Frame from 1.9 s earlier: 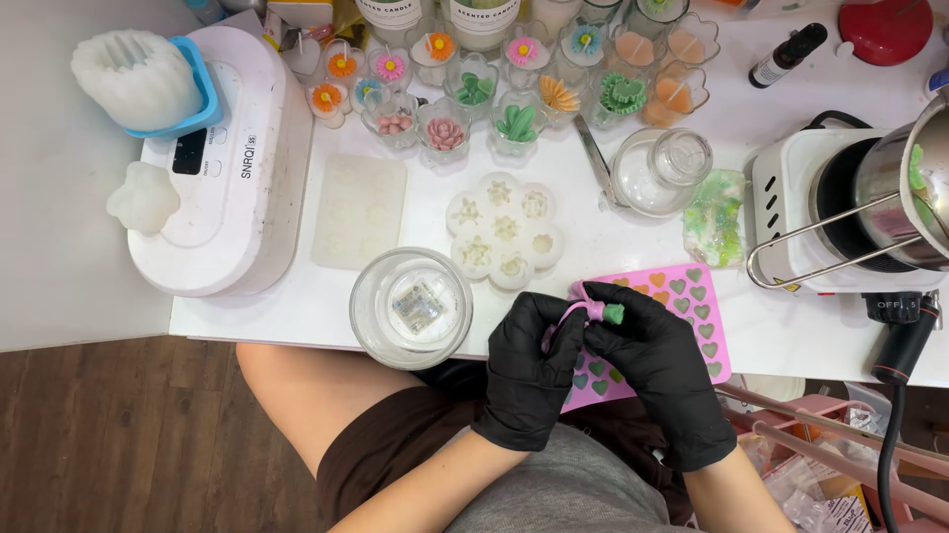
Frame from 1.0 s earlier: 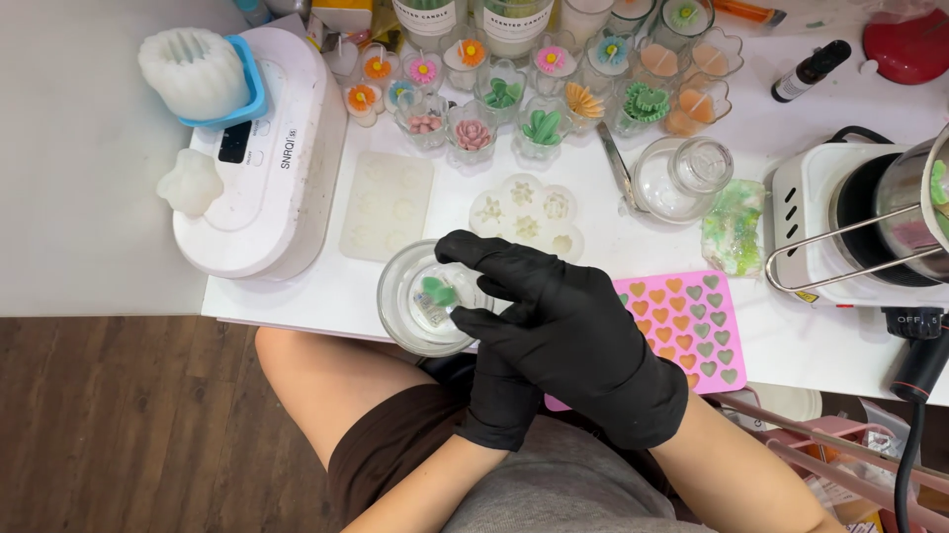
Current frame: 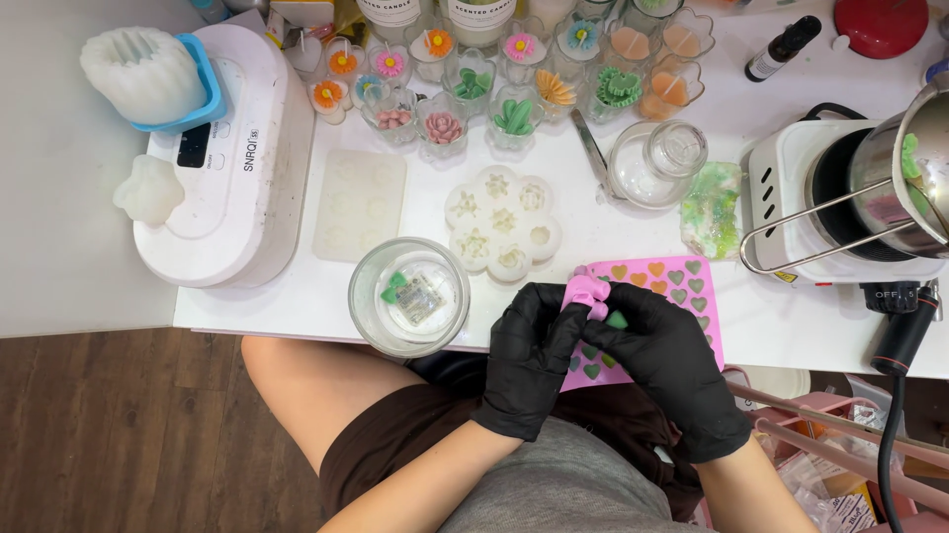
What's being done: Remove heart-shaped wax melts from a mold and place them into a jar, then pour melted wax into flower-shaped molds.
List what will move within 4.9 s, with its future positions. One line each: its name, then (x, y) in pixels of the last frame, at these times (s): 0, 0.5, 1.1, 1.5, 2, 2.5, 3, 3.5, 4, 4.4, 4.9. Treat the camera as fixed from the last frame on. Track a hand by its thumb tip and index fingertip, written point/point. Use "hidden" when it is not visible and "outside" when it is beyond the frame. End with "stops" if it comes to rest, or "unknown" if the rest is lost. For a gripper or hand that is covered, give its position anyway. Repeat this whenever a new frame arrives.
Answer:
pink silicone heart mold: (641, 321) (627, 323) (640, 321) (633, 325) (635, 322) (615, 327) (625, 322) (624, 320) (615, 322) (602, 323) (610, 321)
second bunch of green wax hearts: (615, 318) (604, 337) (615, 318) (601, 343) (615, 321) (595, 335) (603, 331) (588, 325) (598, 323) (597, 327) (578, 338)
left hand: (584, 313)/(580, 305) (558, 307)/(549, 292) (584, 314)/(569, 318) (558, 328)/(550, 305) (581, 334)/(579, 313) (530, 353)/(524, 330) (556, 347)/(564, 333) (555, 343)/(550, 325) (548, 341)/(543, 329) (521, 354)/(520, 339) (536, 351)/(540, 339)
right hand: (593, 331)/(596, 289) (618, 325)/(597, 305) (599, 336)/(593, 299) (613, 331)/(591, 310) (593, 338)/(580, 308) (603, 326)/(582, 311) (584, 346)/(577, 317) (571, 347)/(569, 312) (578, 340)/(565, 311) (571, 346)/(558, 326) (578, 337)/(559, 319)

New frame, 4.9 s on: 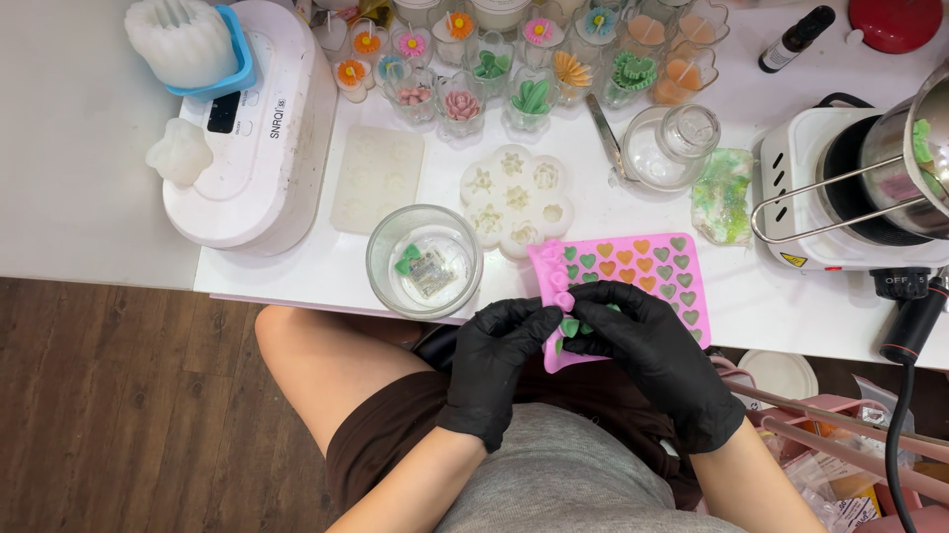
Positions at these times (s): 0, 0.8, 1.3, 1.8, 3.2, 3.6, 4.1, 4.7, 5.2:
pink silicone heart mold: (623, 296) (613, 298) (625, 293) (624, 293) (609, 294) (618, 287) (623, 283) (605, 282) (609, 280)
second bunch of green wax hearts: (587, 321) (605, 338) (604, 332) (614, 320) (433, 262) stops
third bunch of green wax hearts: hidden hidden hidden hidden hidden hidden (634, 243) (683, 248) (644, 261)
left hand: (548, 323)/(552, 313) (524, 351)/(523, 341) (566, 337)/(565, 326) (565, 332)/(563, 321) (571, 275)/(559, 268) (581, 265)/(572, 258) (594, 267)/(585, 252) (562, 275)/(552, 255) (568, 274)/(559, 246)
right hand: (589, 311)/(571, 296) (605, 332)/(585, 318) (585, 355)/(581, 309) (602, 332)/(580, 307) (641, 290)/(630, 243) (628, 278)/(630, 228) (643, 253)/(633, 227) (708, 253)/(698, 228) (614, 281)/(617, 242)

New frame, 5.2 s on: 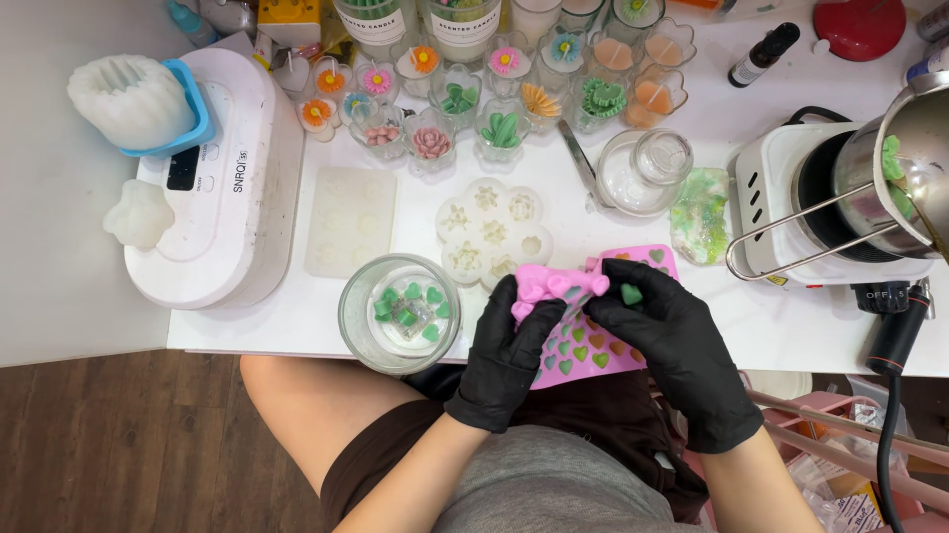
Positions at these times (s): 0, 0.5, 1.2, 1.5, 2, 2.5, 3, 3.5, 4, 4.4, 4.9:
pink silicone heart mold: (596, 314) (594, 311) (589, 317) (588, 319) (593, 317) (584, 312) (595, 309) (588, 306) (596, 307) (593, 308) (616, 297)
third bunch of green wax hearts: (630, 293) (630, 288) (620, 276) (634, 301) (628, 307) (656, 295) (616, 297) (637, 310) (619, 317) (545, 321) (417, 328)
left hand: (555, 311)/(544, 280) (556, 293)/(571, 271) (532, 281)/(546, 260) (525, 303)/(531, 278) (533, 335)/(559, 297) (544, 299)/(541, 281) (562, 307)/(552, 280) (548, 300)/(533, 286) (564, 315)/(557, 297) (536, 338)/(554, 301) (551, 343)/(554, 310)
right hand: (601, 315)/(602, 273) (601, 308)/(603, 261) (641, 276)/(623, 266) (649, 285)/(625, 286) (598, 328)/(602, 285) (628, 301)/(615, 278) (593, 316)/(592, 278) (618, 318)/(604, 299) (601, 332)/(597, 297) (620, 316)/(606, 293) (412, 362)/(399, 307)

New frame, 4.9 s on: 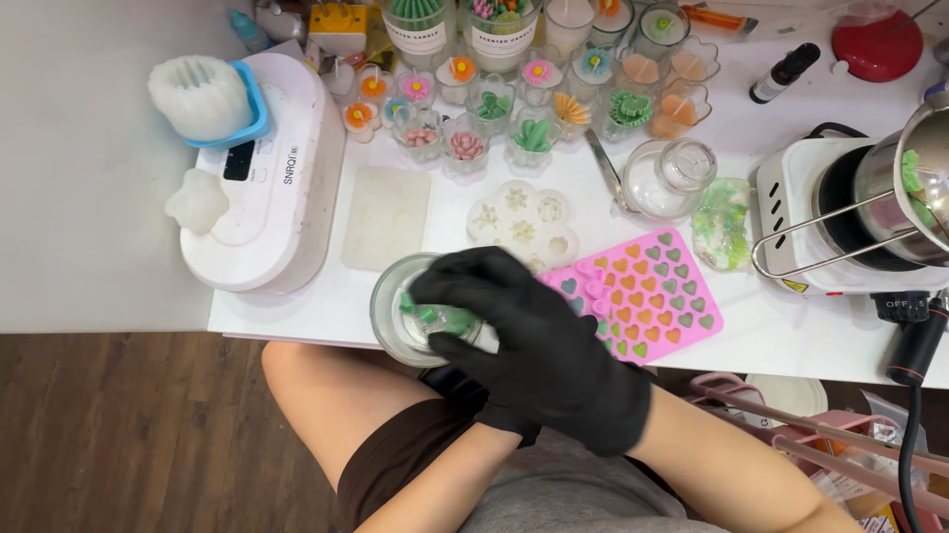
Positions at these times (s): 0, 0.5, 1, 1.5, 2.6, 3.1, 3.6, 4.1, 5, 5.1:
pink silicone heart mold: (626, 301) (607, 306) (619, 300) (624, 300) (620, 297) (622, 293) (627, 289) (623, 285) (600, 283) (604, 291)
fourth bunch of green wax hearts: hidden hidden (627, 318) (636, 320) hidden (649, 345) (659, 332) (588, 327) (418, 316) (418, 316)
left hand: (561, 344)/(565, 312) (582, 314)/(571, 284) (595, 302)/(586, 274) (605, 331)/(598, 288) (598, 330)/(583, 276) (605, 345)/(579, 273) (623, 342)/(599, 273) (621, 336)/(594, 271) (535, 310)/(530, 271) (545, 306)/(538, 275)
right hand: (436, 340)/(428, 286) (631, 305)/(623, 282) (619, 336)/(627, 295) (633, 331)/(629, 304) (638, 340)/(627, 316) (626, 368)/(623, 325) (637, 355)/(640, 305) (650, 332)/(640, 308) (608, 362)/(614, 333) (822, 331)/(863, 326)

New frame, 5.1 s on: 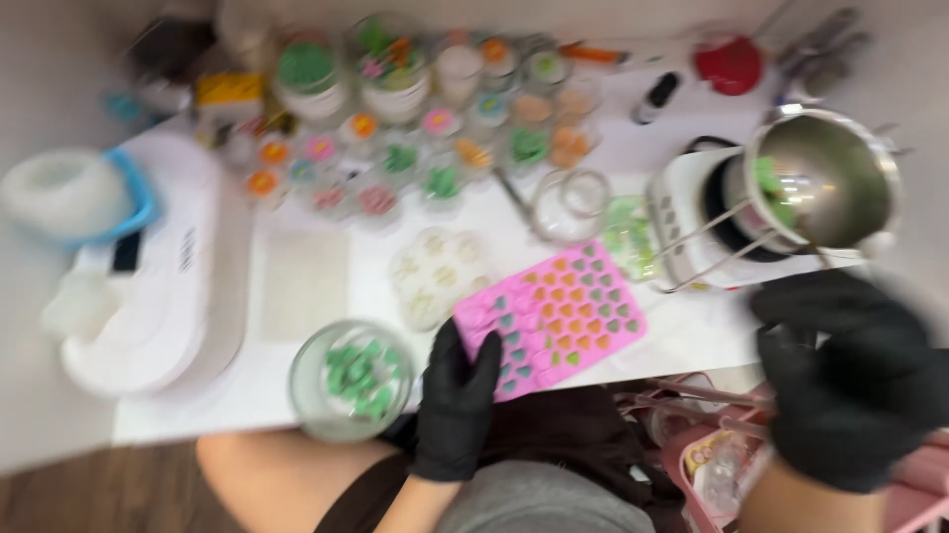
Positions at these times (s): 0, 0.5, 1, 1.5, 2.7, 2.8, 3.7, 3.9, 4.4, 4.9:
pink silicone heart mold: (549, 320) (546, 332) (547, 341) (562, 335) (566, 320) (565, 320) (567, 320) (565, 321) (567, 320) (574, 323)
gold stirring spoon: (808, 241) (876, 211) (914, 245) (882, 220) (838, 226) stops
left hand: (496, 344)/(485, 314) (491, 357)/(479, 322) (495, 364)/(485, 335) (492, 349)/(492, 333) (499, 344)/(496, 311) (497, 341)/(495, 310) (495, 333)/(493, 305) (493, 331)/(491, 304) (494, 326)/(496, 298) (529, 332)/(510, 301)
right hand: (735, 337)/(764, 329) (913, 241)/(932, 241) outside (930, 244)/(947, 235) (547, 322)/(533, 300) (559, 325)/(542, 306) (565, 321)/(544, 300) (577, 322)/(553, 306) (559, 333)/(540, 313) (559, 334)/(545, 317)

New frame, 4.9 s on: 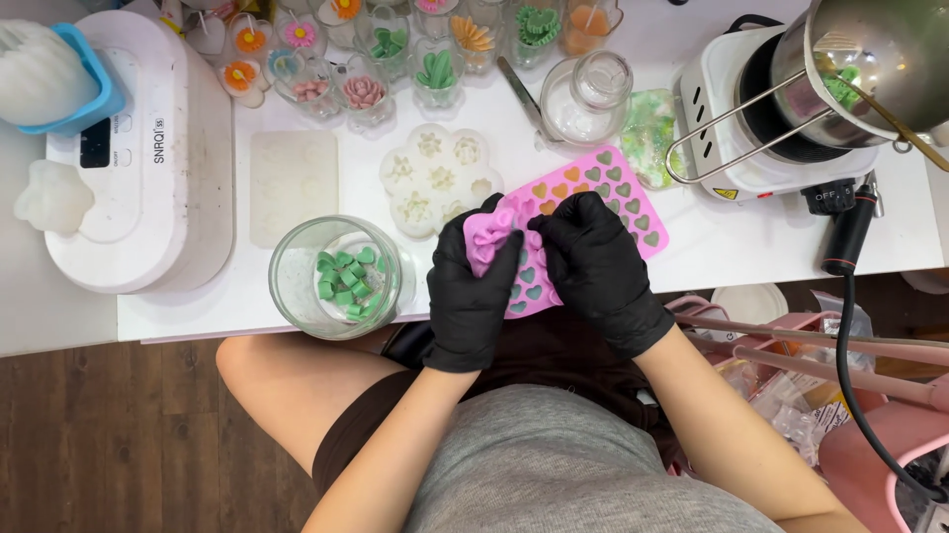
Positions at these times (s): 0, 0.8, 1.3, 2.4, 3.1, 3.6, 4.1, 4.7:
pink silicone heart mold: (566, 231) (559, 220) (559, 224) (546, 222) (546, 201) (558, 191) stops
left hand: (515, 240)/(494, 206) (498, 215)/(483, 205) (497, 217)/(478, 206) (483, 206)/(468, 193) (502, 184)/(489, 168) (477, 170)/(472, 151) (478, 162)/(473, 136) (469, 156)/(466, 136)
right hand: (551, 246)/(535, 226) (555, 240)/(535, 227) (550, 256)/(526, 245) (547, 272)/(527, 265) (570, 263)/(546, 248) (524, 207)/(500, 163) (516, 204)/(499, 156) (524, 205)/(491, 167)

